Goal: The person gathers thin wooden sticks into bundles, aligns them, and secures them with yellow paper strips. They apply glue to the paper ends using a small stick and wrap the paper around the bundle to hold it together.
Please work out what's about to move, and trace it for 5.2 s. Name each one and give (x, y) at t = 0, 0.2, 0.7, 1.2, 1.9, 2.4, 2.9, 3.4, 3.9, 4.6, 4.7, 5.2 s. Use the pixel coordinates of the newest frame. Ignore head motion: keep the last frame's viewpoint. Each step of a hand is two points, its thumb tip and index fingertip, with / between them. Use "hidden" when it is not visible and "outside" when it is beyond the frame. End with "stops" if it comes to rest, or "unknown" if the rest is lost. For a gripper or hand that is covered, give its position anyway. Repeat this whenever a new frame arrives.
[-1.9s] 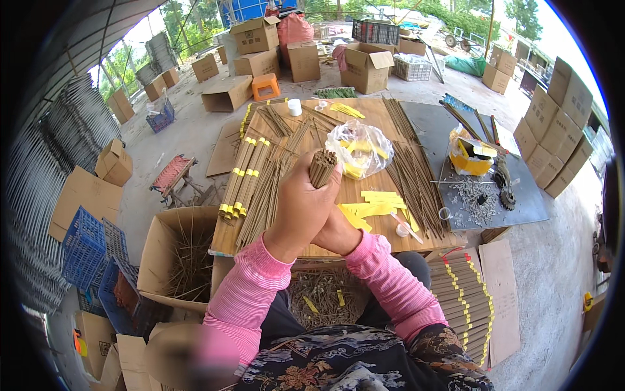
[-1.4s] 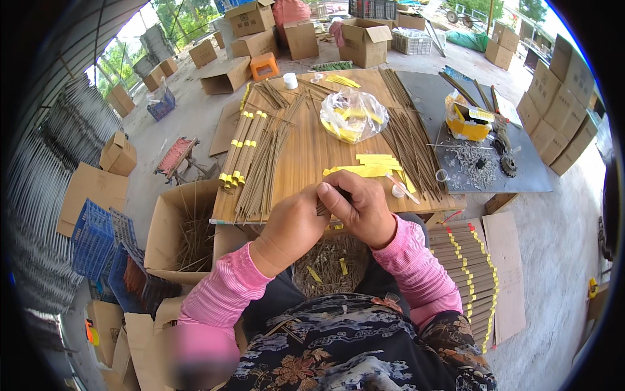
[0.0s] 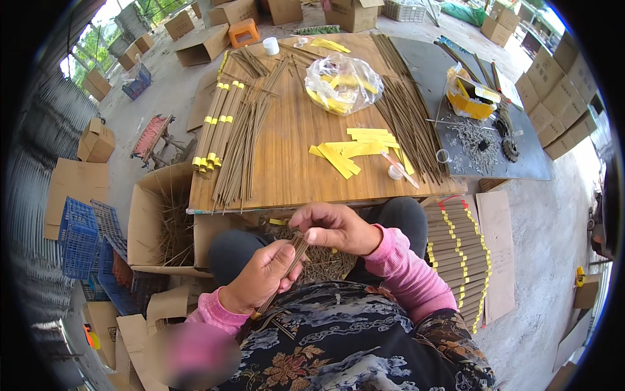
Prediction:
bundle of thin brown sticks: (271, 293) (260, 274) (253, 267) (258, 277) (266, 283) (275, 283) (293, 271) (303, 279) (309, 292) (302, 302) (299, 304) (270, 270)
yellow paper strip: (335, 161) (326, 150) (322, 151) (275, 248) (278, 258) (282, 260) (286, 253) (288, 262) (305, 275) (322, 297) (321, 302) (292, 267)
left hand: (290, 245)/(303, 260) (274, 229)/(286, 242) (263, 222)/(276, 235) (273, 251)/(286, 245) (273, 265)/(290, 255) (275, 259)/(294, 271) (294, 268)/(295, 243) (297, 277)/(284, 236) (316, 281)/(303, 244) (305, 271)/(318, 247) (307, 277)/(321, 251) (283, 267)/(263, 215)
right hand: (306, 229)/(302, 229) (325, 161)/(331, 156) (327, 154)/(331, 152) (285, 252)/(292, 255) (285, 262)/(298, 263) (290, 258)/(308, 249) (302, 267)/(298, 259) (313, 285)/(306, 271) (327, 289)/(316, 277) (336, 294)/(315, 292) (336, 296)/(314, 295) (313, 286)/(324, 232)

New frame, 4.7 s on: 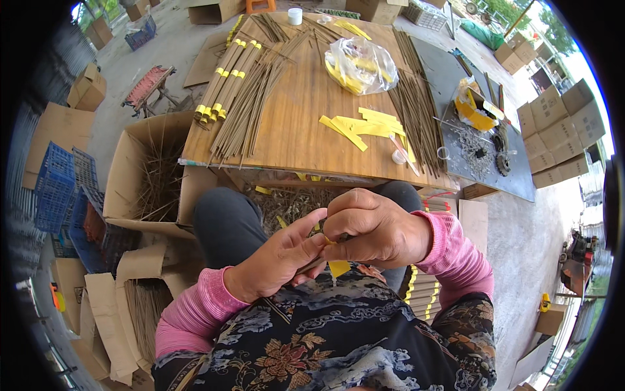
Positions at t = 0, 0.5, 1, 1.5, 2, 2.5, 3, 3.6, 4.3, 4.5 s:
bundle of thin brown sticks: (309, 265) (293, 219) (334, 222) (338, 234) (351, 217) (333, 197) (336, 194) (326, 204) (325, 209) (323, 211)
yellow paper strip: (337, 262) (320, 214) (336, 219) (343, 224) (351, 214) (335, 158) (338, 151) (317, 147) (315, 153) (313, 153)
flat wooden glue stick: (405, 156) (405, 156) (405, 156) (405, 156) (405, 156) (401, 149) (400, 140) (331, 163) (325, 174) (321, 179)
left hand: (324, 234)/(332, 214) (313, 215)/(291, 160) (326, 226)/(330, 190) (328, 215)/(348, 202) (349, 215)/(358, 202) (327, 149)/(336, 150) (326, 141)/(340, 142) (306, 137)/(326, 135) (307, 148)/(329, 136) (302, 148)/(326, 138)
right hand: (350, 259)/(332, 253) (344, 238)/(356, 186) (349, 234)/(357, 225) (352, 243)/(369, 194) (352, 233)/(362, 180) (410, 154)/(418, 156) (409, 159)/(404, 159) (349, 191)/(354, 163) (351, 192)/(334, 180) (348, 195)/(332, 188)

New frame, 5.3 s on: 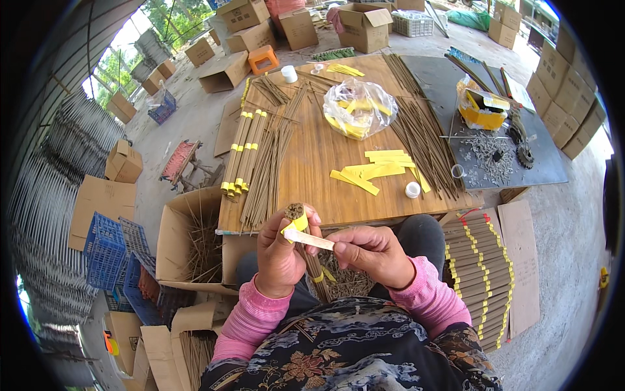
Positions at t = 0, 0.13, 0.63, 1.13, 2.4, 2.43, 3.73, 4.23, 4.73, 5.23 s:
bundle of thin brown sticks: (315, 272) (316, 271) (318, 269) (316, 257) (329, 265) (327, 266) (326, 282) (298, 269) (322, 221) (321, 224)
yellow paper strip: (296, 225) (293, 223) (298, 221) (293, 215) (329, 264) (328, 265) (329, 280) (291, 224) (207, 174) hidden
flat wooden glue stick: (311, 240) (313, 241) (316, 238) (394, 178) (417, 191) stops
left hand: (283, 225)/(309, 211) (280, 222)/(306, 209) (284, 220)/(310, 209) (278, 211)/(304, 206) (329, 267)/(336, 247) (328, 269)/(336, 248) (310, 273)/(345, 260) (267, 222)/(309, 207) (200, 177)/(220, 164) (285, 233)/(265, 173)
right hand: (340, 249)/(325, 243) (341, 250)/(326, 243) (344, 246)/(329, 242) (407, 202)/(402, 192) (340, 271)/(333, 235) (340, 272)/(333, 236) (340, 288)/(316, 255) (343, 223)/(331, 194) (327, 255)/(331, 208) (308, 245)/(312, 237)

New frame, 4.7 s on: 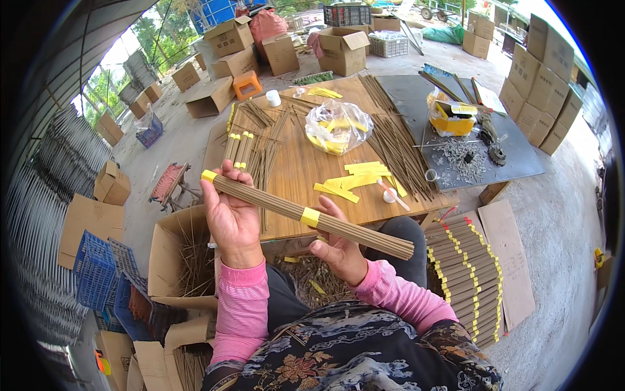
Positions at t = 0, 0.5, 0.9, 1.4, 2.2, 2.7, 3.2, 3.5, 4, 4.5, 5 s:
bundle of thin brown sticks: (309, 216) (308, 220) (284, 237) (291, 237) (296, 232) (310, 229) (317, 265) (301, 289) (301, 278) (283, 264) (280, 269)
yellow paper strip: (342, 193) (342, 193) (342, 193) (342, 193) (342, 193) (342, 193) (342, 193) (342, 193) (342, 193) (335, 186) (334, 210)
left hand: (202, 181)/(220, 169) (279, 219)/(259, 177) (254, 181)/(258, 172) (262, 194)/(259, 159) (307, 205)/(307, 201) (321, 223)/(305, 184) (334, 260)/(343, 250) (323, 254)/(335, 256) (313, 253)/(322, 264) (293, 238)/(301, 249) (281, 242)/(288, 253)
right hand: (315, 245)/(316, 208) (298, 238)/(301, 232) (276, 250)/(280, 243) (281, 254)/(282, 248) (294, 257)/(291, 243) (320, 246)/(327, 192) (330, 241)/(336, 239) (327, 247)/(324, 244) (328, 236)/(321, 231) (337, 193)/(339, 188) (318, 184)/(320, 183)

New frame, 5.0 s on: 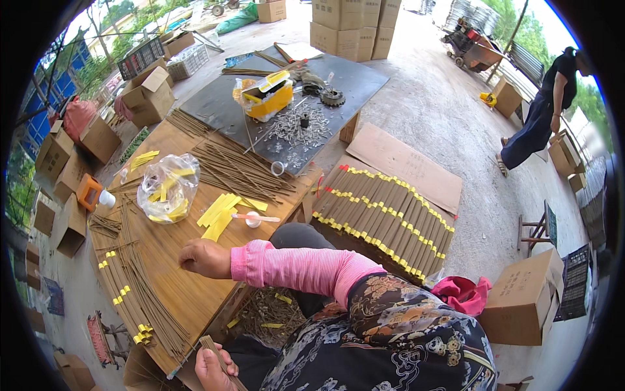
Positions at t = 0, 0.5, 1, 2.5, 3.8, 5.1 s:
bundle of thin brown sticks: (225, 368) (241, 380) (245, 380) (240, 372) (263, 369) (235, 371)
yellow paper strip: (218, 277) (244, 333) (239, 359) (232, 356) (253, 364) (240, 360)
left hand: (203, 348)/(217, 348) (224, 358)/(238, 352) (236, 362)/(243, 351) (226, 361)/(249, 357) (260, 362)/(226, 336) (234, 367)/(196, 344)
right hand: (187, 267)/(187, 263) (231, 328)/(237, 330) (242, 359)/(250, 355) (241, 358)/(245, 341) (267, 360)/(259, 358) (266, 367)/(224, 329)

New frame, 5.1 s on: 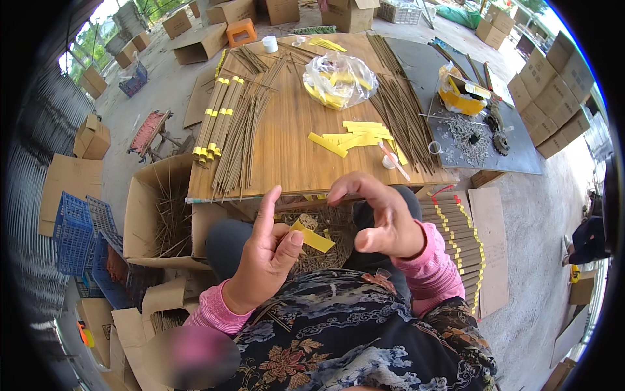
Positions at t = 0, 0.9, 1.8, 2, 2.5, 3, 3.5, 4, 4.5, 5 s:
bundle of thin brown sticks: (290, 242) (308, 271) (315, 245) (322, 233) (309, 208) (319, 203) (318, 203) (312, 205) (294, 224) hidden
yellow paper strip: (311, 237) (310, 241) (320, 237) (325, 227) (314, 170) (326, 167) (325, 170) (305, 161) (282, 169) hidden
flat wooden glue stick: (394, 161) (394, 161) (394, 161) (394, 161) (386, 158) (404, 159) (396, 164) (402, 164) (314, 177) (294, 191)
left hand: (301, 238)/(279, 193) (295, 233)/(309, 224) (319, 236)/(335, 236) (326, 227)/(338, 226) (307, 166)/(311, 163) (323, 167)/(325, 163) (323, 168)/(324, 164) (295, 158)/(308, 154) (260, 166)/(288, 159) unknown
right hand: (355, 257)/(335, 200) (329, 254)/(338, 242) (328, 253)/(342, 213) (332, 244)/(340, 205) (394, 166)/(404, 169) (416, 168)/(415, 170) (408, 168)/(406, 171) (415, 169)/(412, 171) (342, 189)/(331, 180) (314, 206)/(310, 186)

